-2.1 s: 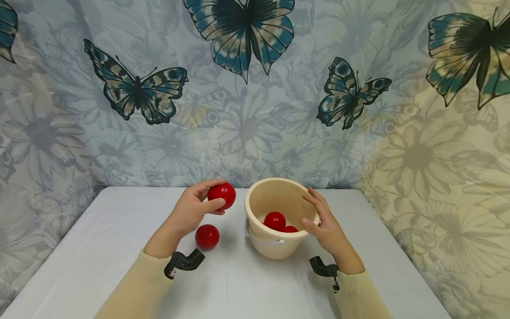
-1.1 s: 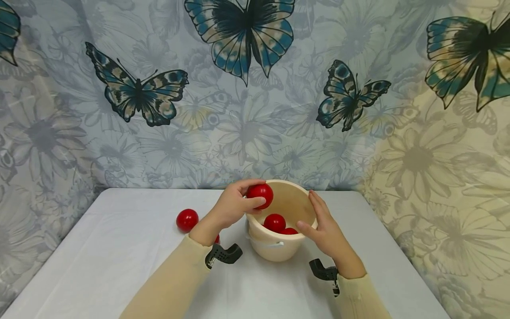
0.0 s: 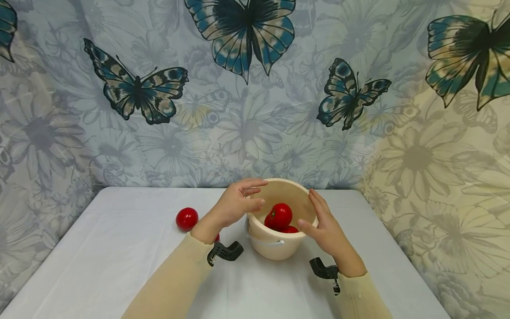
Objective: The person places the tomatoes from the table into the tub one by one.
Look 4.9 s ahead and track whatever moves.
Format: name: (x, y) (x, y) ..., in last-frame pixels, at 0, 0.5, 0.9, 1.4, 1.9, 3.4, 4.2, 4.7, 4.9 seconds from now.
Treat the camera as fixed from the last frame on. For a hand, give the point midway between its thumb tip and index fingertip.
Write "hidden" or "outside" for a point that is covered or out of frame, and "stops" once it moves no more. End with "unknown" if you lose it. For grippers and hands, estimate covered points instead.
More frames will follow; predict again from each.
left hand: (273, 193) (272, 194) (264, 196) (229, 202) (183, 200) (187, 217) (200, 214) (200, 217) (196, 213)

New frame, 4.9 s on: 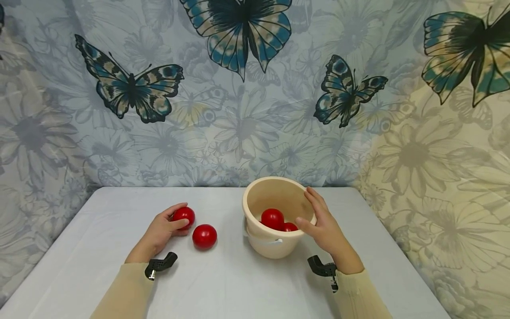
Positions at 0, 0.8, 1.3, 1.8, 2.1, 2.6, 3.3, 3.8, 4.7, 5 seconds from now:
red tomato: (183, 218) (191, 201) (224, 188) (250, 182) (260, 184) (284, 191) (294, 212) stops
left hand: (193, 213) (201, 195) (237, 183) (265, 178) (276, 180) (294, 184) (291, 188) (284, 190) (205, 208) (198, 213)

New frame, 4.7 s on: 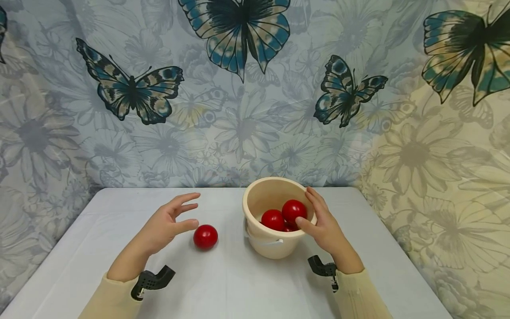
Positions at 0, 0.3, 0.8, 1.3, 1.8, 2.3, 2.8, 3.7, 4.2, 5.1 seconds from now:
red tomato: (206, 237) (206, 237) (206, 237) (206, 237) (206, 237) (203, 236) (203, 237) (203, 237) (205, 227) (220, 199)
left hand: (205, 208) (198, 214) (201, 224) (202, 229) (209, 229) (215, 234) (215, 235) (214, 234) (214, 223) (229, 193)

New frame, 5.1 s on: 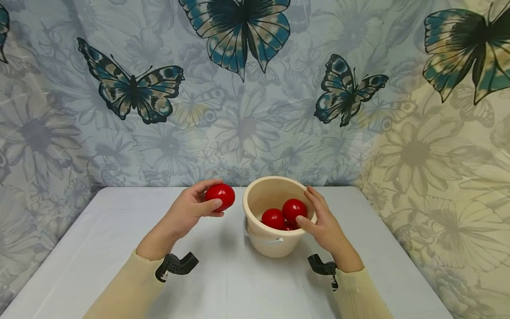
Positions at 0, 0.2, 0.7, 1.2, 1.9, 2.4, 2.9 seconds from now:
red tomato: (220, 197) (226, 192) (241, 186) (252, 185) (261, 187) (268, 201) (268, 201)
left hand: (229, 191) (236, 186) (252, 180) (263, 180) (274, 182) (273, 183) (239, 184)

